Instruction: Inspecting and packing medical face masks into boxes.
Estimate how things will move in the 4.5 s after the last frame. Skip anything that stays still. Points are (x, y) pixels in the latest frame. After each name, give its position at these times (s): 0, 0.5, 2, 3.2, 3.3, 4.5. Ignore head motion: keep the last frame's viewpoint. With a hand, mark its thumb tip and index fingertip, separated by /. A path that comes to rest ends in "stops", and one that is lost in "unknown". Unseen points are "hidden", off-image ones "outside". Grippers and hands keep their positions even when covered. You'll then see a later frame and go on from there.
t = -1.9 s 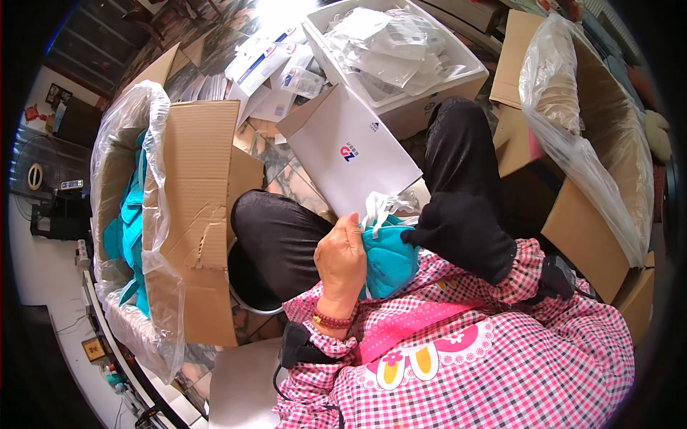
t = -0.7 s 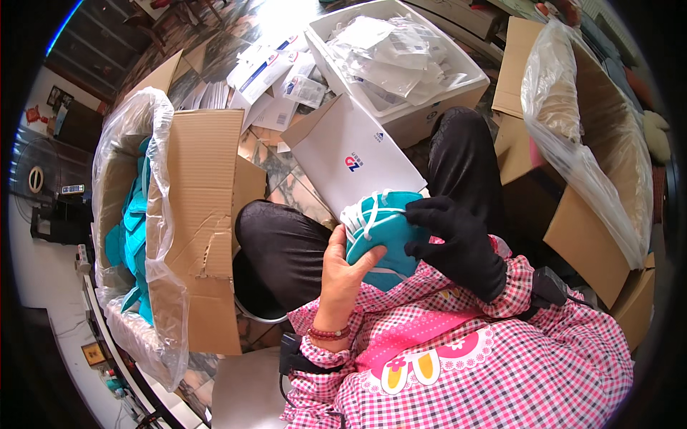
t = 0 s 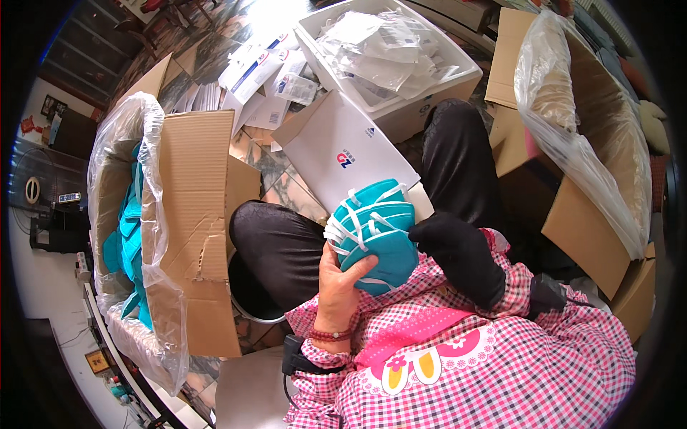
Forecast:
stack of teal face masks: (380, 236) (388, 251) (384, 257) (414, 259) (414, 259) (413, 267)
bunch of white elastic straps: (346, 227) (367, 228) (358, 224) (361, 220) (361, 222) (398, 216)
left hand: (376, 257)/(355, 225) (392, 273)/(365, 222) (357, 239)/(348, 224) (374, 243)/(361, 234) (378, 243)/(366, 238) (393, 247)/(380, 244)
right hand: (424, 253)/(416, 236) (407, 256)/(400, 236) (397, 266)/(394, 227) (405, 232)/(407, 221) (405, 232)/(406, 221) (431, 242)/(413, 230)

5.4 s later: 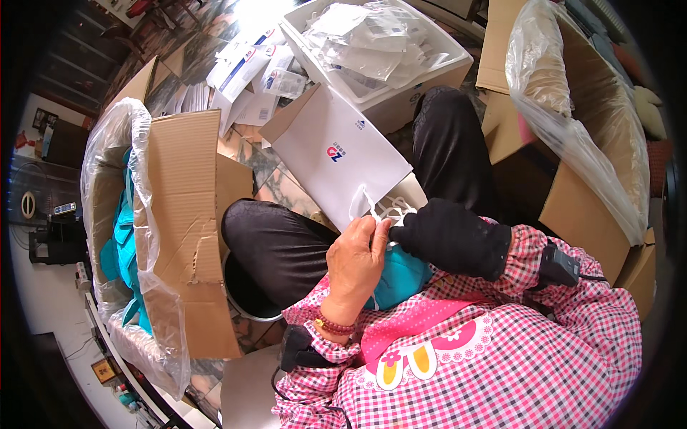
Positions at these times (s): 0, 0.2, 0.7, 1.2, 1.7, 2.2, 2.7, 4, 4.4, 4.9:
stack of teal face masks: (400, 277) (399, 280) (375, 263) (386, 277) (383, 280) (381, 276) (398, 285) (425, 289) (427, 302) (410, 272)
bunch of white elastic straps: (386, 210) (389, 210) (392, 241) (365, 221) (388, 222) (391, 233) (395, 225) (392, 219) (380, 211) (413, 205)
left hand: (388, 222)/(377, 232) (386, 222)/(375, 236) (343, 217)/(345, 229) (360, 224)/(361, 235) (369, 225)/(365, 232) (361, 229)/(366, 241) (405, 259)/(392, 239) (421, 245)/(421, 228) (434, 253)/(426, 244) (400, 237)/(401, 230)
right hand: (411, 245)/(400, 237) (412, 249)/(404, 244) (420, 282)/(417, 275) (380, 249)/(363, 224) (397, 268)/(390, 264) (407, 268)/(400, 264) (398, 217)/(390, 222) (395, 228)/(399, 230) (375, 223)/(371, 194) (413, 202)/(415, 207)

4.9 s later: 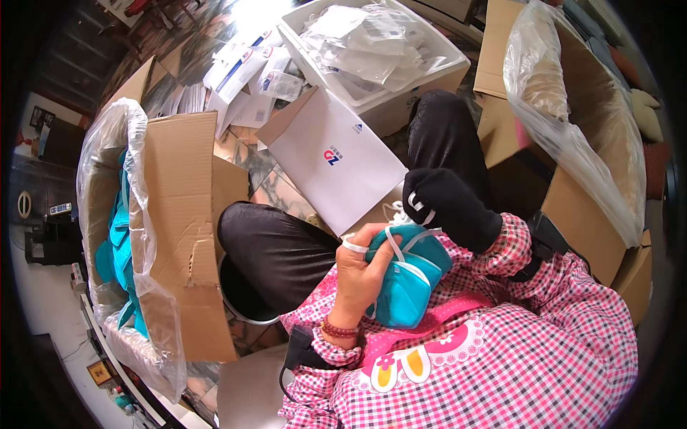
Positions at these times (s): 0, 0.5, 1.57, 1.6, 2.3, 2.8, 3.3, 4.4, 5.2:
stack of teal face masks: (407, 276) (301, 257) (369, 274) (369, 274) (374, 278) (356, 251) (361, 266) (380, 282) (356, 226)
bunch of white elastic straps: (410, 209) (423, 265) (378, 211) (378, 211) (381, 252) (382, 277) (378, 229) (373, 226) (379, 220)
left hand: (396, 241)/(398, 234) (274, 225)/(282, 225) (341, 225)/(353, 226) (340, 225)/(352, 227) (339, 218)/(356, 224) (327, 215)/(330, 221) (323, 229)/(347, 230) (373, 241)/(376, 233) (330, 208)/(333, 219)
right hand: (410, 206)/(412, 211) (432, 263)/(426, 261) (384, 247)/(368, 238) (385, 245)/(370, 238) (384, 247)/(363, 239) (384, 297)/(383, 288) (380, 242)/(379, 230) (373, 244)/(375, 234) (385, 236)/(385, 220)

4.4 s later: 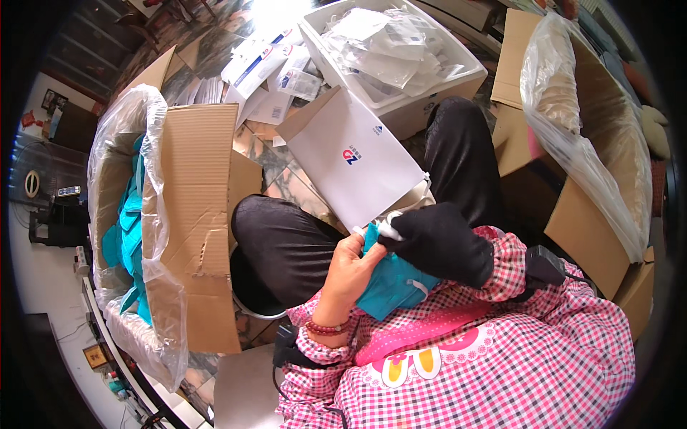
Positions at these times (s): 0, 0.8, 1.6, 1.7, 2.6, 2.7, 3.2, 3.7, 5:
stack of teal face masks: (392, 281) (371, 225) (369, 223) (369, 223) (366, 221) (367, 220) (367, 227) (392, 250) (402, 242)
bunch of white elastic straps: (389, 225) (394, 221) (395, 210) (395, 212) (383, 215) (381, 216) (431, 198) (438, 168) (409, 207)
left hand: (386, 241)/(390, 233) (347, 206)/(348, 217) (369, 212)/(358, 218) (368, 213)/(357, 219) (365, 209)/(353, 214) (369, 210)/(355, 212) (351, 210)/(347, 208) (363, 234)/(366, 222) (403, 228)/(383, 206)
right hand: (388, 243)/(390, 234) (399, 236)/(400, 220) (387, 242)/(392, 211) (393, 232)/(393, 209) (388, 234)/(388, 218) (387, 242)/(386, 224) (435, 187)/(419, 183) (441, 154)/(425, 154) (404, 224)/(404, 209)

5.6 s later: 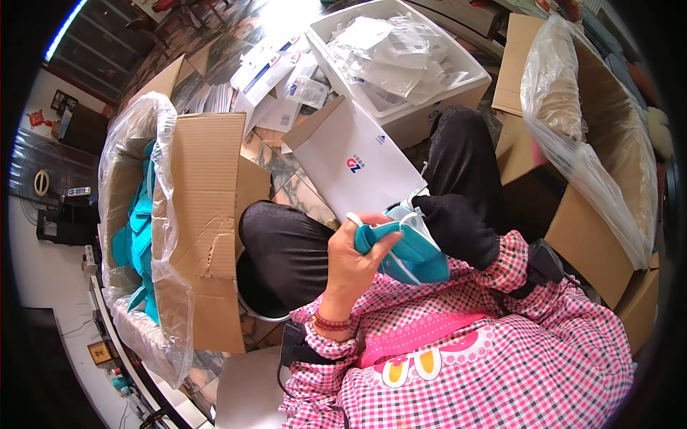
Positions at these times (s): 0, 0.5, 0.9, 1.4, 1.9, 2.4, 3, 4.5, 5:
stack of teal face masks: (408, 251) (405, 249) (415, 257) (318, 242) (375, 273) (376, 274) (380, 288) (336, 249) (372, 273)
bunch of white elastic straps: (413, 204) (415, 199) (411, 209) (408, 292) (415, 208) (411, 224) (414, 259) (649, 111) (370, 224)
left hand: (395, 233)/(385, 222) (405, 246)/(385, 242) (407, 238)/(395, 235) (299, 218)/(304, 222) (378, 235)/(364, 197) (379, 240)/(373, 234) (399, 263)/(390, 250) (305, 214)/(313, 213) (347, 213)/(369, 216)
right hand: (410, 223)/(406, 208) (416, 213)/(408, 202) (415, 225)/(408, 214) (403, 316)/(404, 310) (414, 220)/(399, 206) (420, 231)/(407, 220) (430, 273)/(424, 256) (650, 107)/(640, 84) (372, 245)/(369, 223)

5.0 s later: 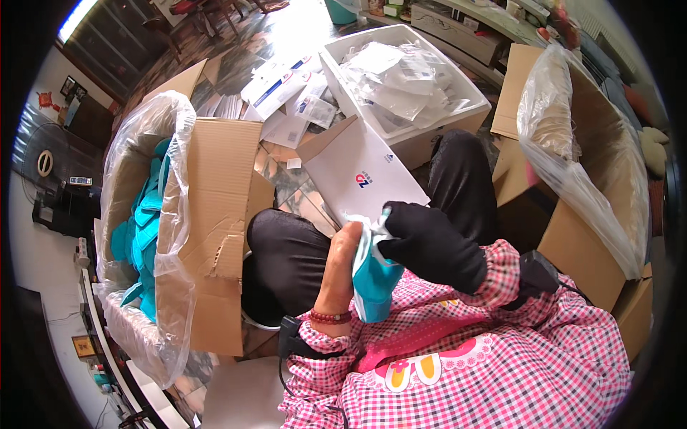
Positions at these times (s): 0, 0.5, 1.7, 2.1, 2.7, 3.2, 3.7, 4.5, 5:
stack of teal face masks: (376, 279) (327, 258) (304, 215) (306, 250) (345, 255) (338, 263) (393, 278) (420, 283) (399, 278)
bunch of white elastic straps: (378, 231) (515, 197) hidden hidden hidden hidden hidden hidden hidden
left hand: (355, 221)/(375, 226) (303, 225)/(321, 234) (274, 179)/(290, 192) (280, 182)/(290, 210) (328, 191)/(338, 212) (324, 204)/(338, 233) (396, 253)/(382, 243) (425, 259)/(421, 241) (382, 236)/(387, 243)
right hand: (379, 250)/(377, 229) (523, 203)/(492, 199) (609, 181)/(601, 176) (606, 171)/(598, 168) (388, 242)/(377, 195) (414, 197)/(406, 190) (407, 227)/(400, 207) (443, 194)/(426, 194) (409, 253)/(409, 260)

